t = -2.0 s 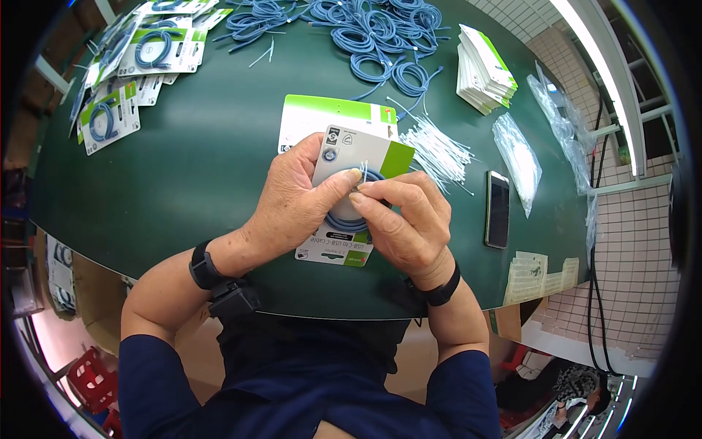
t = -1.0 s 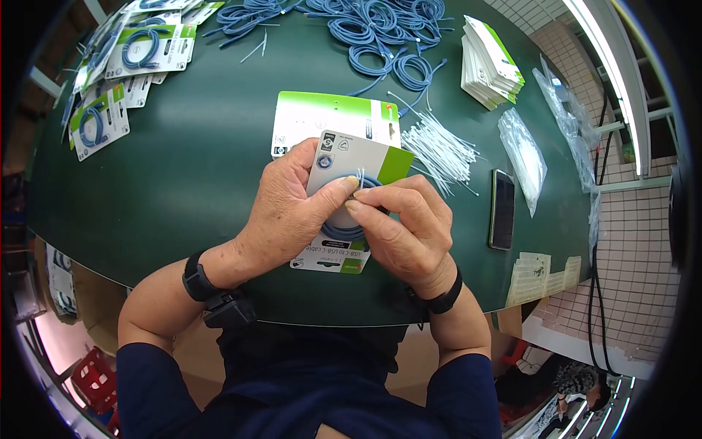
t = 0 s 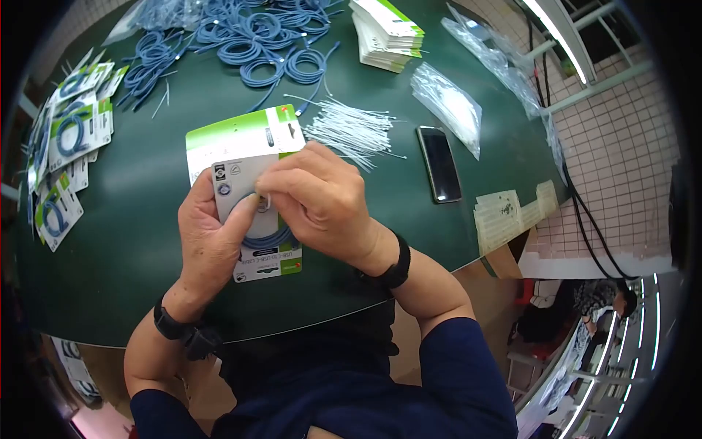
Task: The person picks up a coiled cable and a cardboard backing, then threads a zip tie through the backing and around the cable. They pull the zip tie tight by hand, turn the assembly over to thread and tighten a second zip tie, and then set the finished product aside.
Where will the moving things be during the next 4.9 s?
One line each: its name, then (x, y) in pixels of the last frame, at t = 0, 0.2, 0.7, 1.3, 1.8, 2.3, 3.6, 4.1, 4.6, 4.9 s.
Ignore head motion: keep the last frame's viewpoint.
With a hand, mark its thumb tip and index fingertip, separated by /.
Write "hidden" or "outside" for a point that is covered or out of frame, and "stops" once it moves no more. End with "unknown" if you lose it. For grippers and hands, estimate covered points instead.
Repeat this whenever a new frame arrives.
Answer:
green and white backing card: (257, 217) (266, 219) (251, 229) (275, 243) (281, 245) (290, 248) (301, 265) (274, 252) (240, 257) (216, 239)
coiled blue cable: (260, 221) (270, 224) (253, 235) (274, 253) (280, 254) (288, 261) (294, 276) (268, 268) (239, 263) (212, 239)
white zip tie: (264, 203) (267, 204) (267, 203) (288, 223) (290, 226) (295, 239) (299, 258) (287, 218) (269, 196) (257, 181)
left hand: (254, 198)/(248, 168) (254, 196)/(248, 165) (258, 199)/(253, 165) (274, 225)/(268, 187) (277, 228)/(270, 191) (281, 245)/(274, 205) (288, 262)/(282, 237) (277, 234)/(266, 194) (263, 204)/(255, 175) (228, 179)/(224, 154)
right hand: (273, 188)/(266, 183) (276, 189)/(271, 182) (285, 183)/(279, 169) (283, 185)/(275, 187) (285, 194)/(282, 190) (290, 204)/(288, 203) (293, 233)/(304, 223) (274, 178)/(294, 176) (311, 138)/(313, 142) (318, 138)/(308, 141)

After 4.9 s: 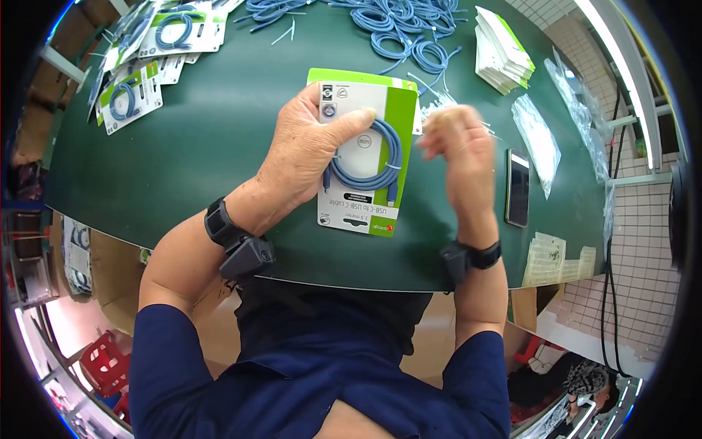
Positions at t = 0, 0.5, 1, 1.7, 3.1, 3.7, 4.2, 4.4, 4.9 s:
green and white backing card: (364, 157) (375, 138) (387, 129) (416, 118) (185, 29) stops
coiled blue cable: (365, 154) (378, 132) (394, 126) (416, 117) (177, 26) stops
white zip tie: (393, 130) (385, 98) (406, 92) hidden hidden hidden hidden hidden hidden
coiled blue cable: (392, 45) (392, 45) (392, 45) (392, 45) (392, 45) (412, 6) (423, 101) (415, 107) (434, 101)
left hand: (370, 116)/(368, 95) (365, 103)/(356, 64) (391, 166)/(408, 150) (398, 163)/(402, 134) (405, 71)/(395, 52) (420, 31)/(413, 23) (405, 149)/(439, 136) (393, 151)/(432, 139) (398, 161)/(418, 153)
right hand: (456, 118)/(444, 118) (404, 129)/(387, 120) (432, 127)/(412, 111) (451, 124)/(438, 103) (395, 144)/(388, 142) (410, 138)/(399, 134) (482, 122)/(435, 99) (473, 120)/(426, 103) (482, 109)/(438, 95)

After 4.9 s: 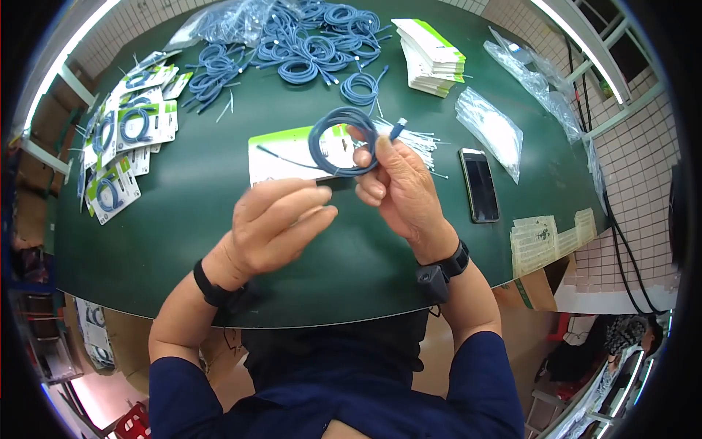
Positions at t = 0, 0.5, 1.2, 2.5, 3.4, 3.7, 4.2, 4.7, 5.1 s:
coiled blue cable: (343, 142) (290, 184) (285, 202) (293, 207) (362, 180) (354, 188) (298, 185) (328, 201) (328, 205)
left hand: (317, 210)/(328, 199) (262, 142)/(295, 140) (308, 165)/(311, 168) (307, 193)/(311, 160) (357, 218)/(365, 162) (344, 213)/(364, 193) (324, 214)/(331, 206) (322, 235)/(345, 232) (334, 235)/(351, 229)
right hand: (387, 133)/(346, 135) (335, 168)/(311, 177) (320, 185)/(312, 205) (318, 212)/(323, 224) (341, 171)/(329, 175) (349, 170)/(343, 145) (341, 200)/(337, 154) (352, 244)/(347, 218) (360, 232)/(357, 215)

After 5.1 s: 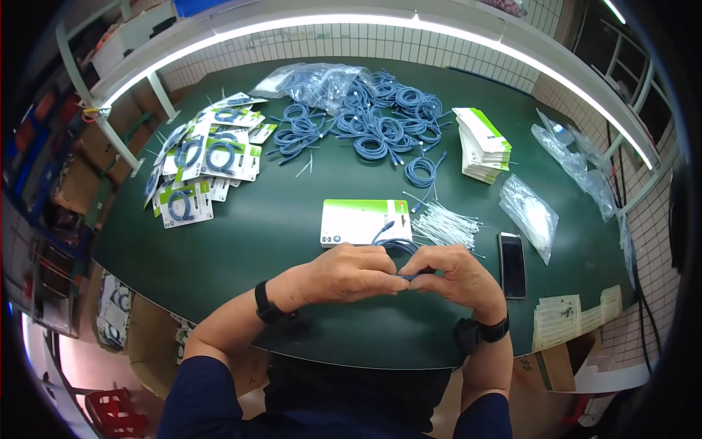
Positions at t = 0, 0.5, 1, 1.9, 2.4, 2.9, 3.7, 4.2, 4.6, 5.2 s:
coiled blue cable: (397, 259) (428, 219) (429, 215) (382, 233) (357, 259) (389, 236) (371, 242) (374, 246) (370, 244) (336, 204)
green and white backing card: (366, 221) (374, 222) (372, 219) (350, 272) (343, 269) (384, 240) (365, 251) (370, 253) (365, 249) (344, 214)
left hand: (386, 289)/(401, 285) (365, 245)/(372, 203) (362, 238)/(372, 205) (360, 294)/(357, 284) (342, 283)/(354, 278) (382, 260)/(392, 254) (364, 239)/(367, 239) (372, 246)/(372, 246) (362, 244)/(363, 239) (329, 206)/(328, 199)
right hand: (407, 289)/(407, 276) (428, 239)/(435, 233) (426, 236)/(432, 231) (375, 257)/(381, 252) (363, 290)/(365, 280) (386, 267)/(390, 255) (375, 276)/(371, 260) (380, 277)/(378, 263) (372, 274)/(369, 261) (429, 248)/(433, 244)

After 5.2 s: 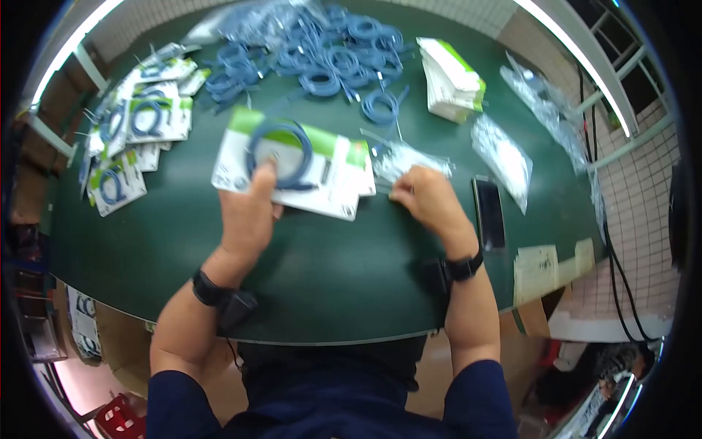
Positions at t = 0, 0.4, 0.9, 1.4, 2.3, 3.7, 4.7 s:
coiled blue cable: (279, 154) (291, 160) (354, 255) (403, 307) (424, 338) (412, 279) (314, 180)
green and white backing card: (290, 165) (298, 167) (343, 245) (364, 291) (365, 312) (359, 277) (319, 176)
white zip tie: hidden (403, 178) (417, 165) (403, 196) (398, 262) (371, 237) (314, 251)
left hand: (269, 157)/(267, 148) (284, 167)/(283, 159) (331, 247)/(339, 226) (344, 292)/(368, 277) (345, 309)/(374, 300) (355, 275)/(365, 261) (306, 183)/(304, 173)
right hand: (397, 196)/(401, 191) (402, 192)/(406, 191) (418, 175)/(416, 168) (396, 205)/(394, 196) (387, 271)/(386, 255) (384, 213)/(387, 194) (325, 248)/(313, 244)

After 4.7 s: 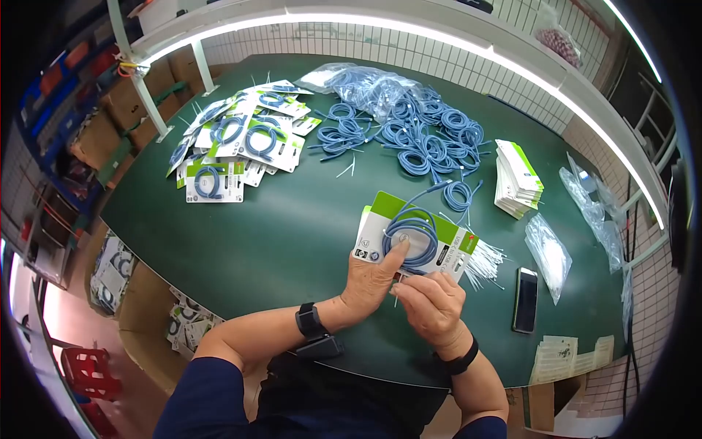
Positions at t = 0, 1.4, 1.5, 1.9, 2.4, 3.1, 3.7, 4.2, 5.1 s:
coiled blue cable: (410, 241) (417, 238) (416, 237) (414, 234) (413, 233) (420, 249) stops
white zip tie: (397, 292) (401, 289) (399, 290) (398, 290) (400, 292) (432, 251) (425, 258) (415, 283) (419, 282)
left hand: (406, 241)/(403, 234) (405, 244)/(401, 228) (404, 241)/(400, 224) (403, 239)/(404, 224) (403, 238)/(407, 227) (411, 252)/(413, 239) (412, 255)/(412, 247) stops
right hand: (405, 293)/(400, 286) (406, 279)/(407, 275) (402, 281)/(404, 278) (395, 287)/(399, 285) (393, 290)/(399, 288) (427, 255)/(433, 249) (424, 268)/(420, 258) (420, 287)/(421, 284) (422, 278)/(428, 277)

